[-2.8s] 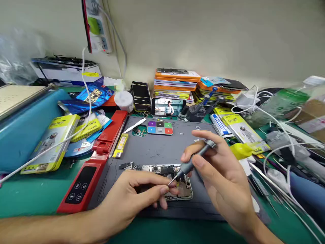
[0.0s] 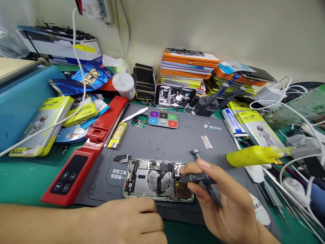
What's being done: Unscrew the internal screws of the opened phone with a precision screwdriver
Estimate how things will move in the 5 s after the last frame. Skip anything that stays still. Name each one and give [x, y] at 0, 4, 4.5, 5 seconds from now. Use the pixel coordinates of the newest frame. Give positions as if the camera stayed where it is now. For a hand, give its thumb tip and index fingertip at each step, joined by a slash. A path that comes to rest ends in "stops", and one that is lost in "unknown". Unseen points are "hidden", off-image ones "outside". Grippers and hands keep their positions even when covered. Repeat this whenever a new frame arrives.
grey precision screwdriver: [196, 178] [183, 179] stops
long white charging cable: [41, 131] hidden [18, 143] outside
right hand: [191, 186]/[201, 166] [195, 182]/[187, 164] [196, 180]/[184, 161] [198, 181]/[190, 163]

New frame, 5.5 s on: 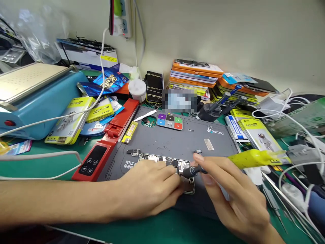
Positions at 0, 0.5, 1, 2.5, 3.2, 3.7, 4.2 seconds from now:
grey precision screwdriver: [192, 171] [191, 169] [203, 150] [204, 162] stops
left hand: [182, 188]/[175, 185] [177, 193]/[169, 195] [176, 196]/[172, 196] [182, 188]/[188, 186] [179, 183]/[198, 190] [181, 187]/[196, 188] [180, 184]/[195, 186]
right hand: [206, 173]/[198, 153] [198, 175]/[194, 151] [200, 153]/[209, 137] [212, 160]/[213, 134] [216, 160]/[217, 134] [216, 156]/[216, 134] [217, 155]/[217, 134]

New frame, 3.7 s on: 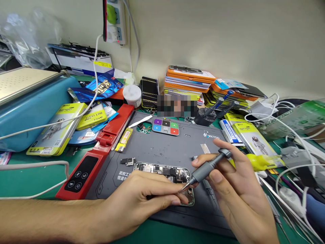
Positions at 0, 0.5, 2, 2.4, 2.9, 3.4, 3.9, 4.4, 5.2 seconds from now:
grey precision screwdriver: [204, 171] [205, 171] [204, 174] [216, 174] [204, 178] [198, 180] [198, 180] [198, 181] [202, 185]
left hand: [180, 200]/[196, 201] [179, 197]/[195, 199] [179, 204]/[197, 202] [178, 222]/[191, 226] [174, 216]/[181, 208] [175, 217]/[183, 209] [179, 222]/[184, 209] [179, 221]/[183, 207] [154, 152]/[152, 154]
right hand: [215, 164]/[214, 140] [215, 163]/[214, 140] [215, 163]/[211, 140] [213, 177]/[226, 152] [205, 184]/[206, 160] [202, 189]/[202, 163] [212, 191]/[203, 161] [214, 181]/[200, 159] [212, 185]/[199, 162]

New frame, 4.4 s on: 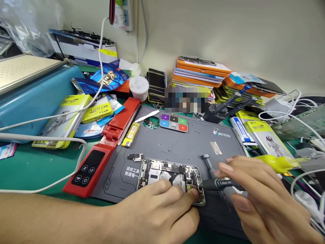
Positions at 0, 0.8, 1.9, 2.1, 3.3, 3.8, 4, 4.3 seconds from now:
grey precision screwdriver: [217, 184] [222, 189] [216, 184] [216, 184] [242, 191] hidden hidden hidden
left hand: [192, 223]/[195, 208] [165, 149]/[162, 151] [155, 134]/[152, 139] [159, 115]/[154, 124] outside outside outside [214, 239]/outside
right hand: [232, 184]/[225, 161] [231, 188]/[223, 164] [221, 180]/[221, 163] [219, 180]/[222, 164] [243, 183]/[240, 148] unknown

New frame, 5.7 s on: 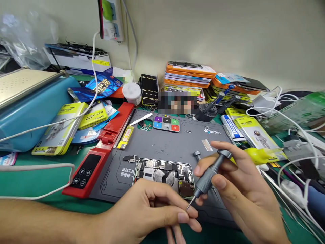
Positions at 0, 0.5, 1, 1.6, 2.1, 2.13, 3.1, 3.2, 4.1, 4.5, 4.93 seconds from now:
grey precision screwdriver: [208, 178] [206, 179] [220, 169] [212, 174] [201, 176] [201, 176] [216, 187] [215, 188] [209, 186] [209, 186] [218, 168]
left hand: [197, 215]/[197, 218] [194, 214]/[195, 217] [196, 220]/[202, 224] outside outside outside [193, 218]/[190, 218] [194, 217]/[189, 220] [192, 224]/[195, 228] [192, 224]/[196, 228] outside
right hand: [216, 169]/[212, 145] [213, 170]/[208, 144] [227, 156]/[222, 133] [206, 177]/[215, 156] [198, 182]/[200, 160] [198, 182]/[200, 160] [220, 191]/[233, 161] [218, 191]/[231, 160] [216, 183]/[218, 155] [214, 183]/[216, 155] [218, 167]/[226, 144]

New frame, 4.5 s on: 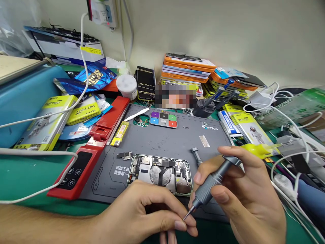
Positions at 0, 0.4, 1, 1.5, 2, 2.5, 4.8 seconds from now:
grey precision screwdriver: [210, 185] [219, 164] [201, 176] [197, 173] [196, 177] [195, 179] [179, 135]
left hand: [190, 223]/[194, 227] outside outside outside outside outside unknown
right hand: [216, 181]/[219, 151] [219, 164]/[229, 139] [197, 181]/[200, 162] [223, 185]/[207, 153] [217, 193]/[203, 162] [214, 185]/[201, 162] [184, 136]/[183, 121]

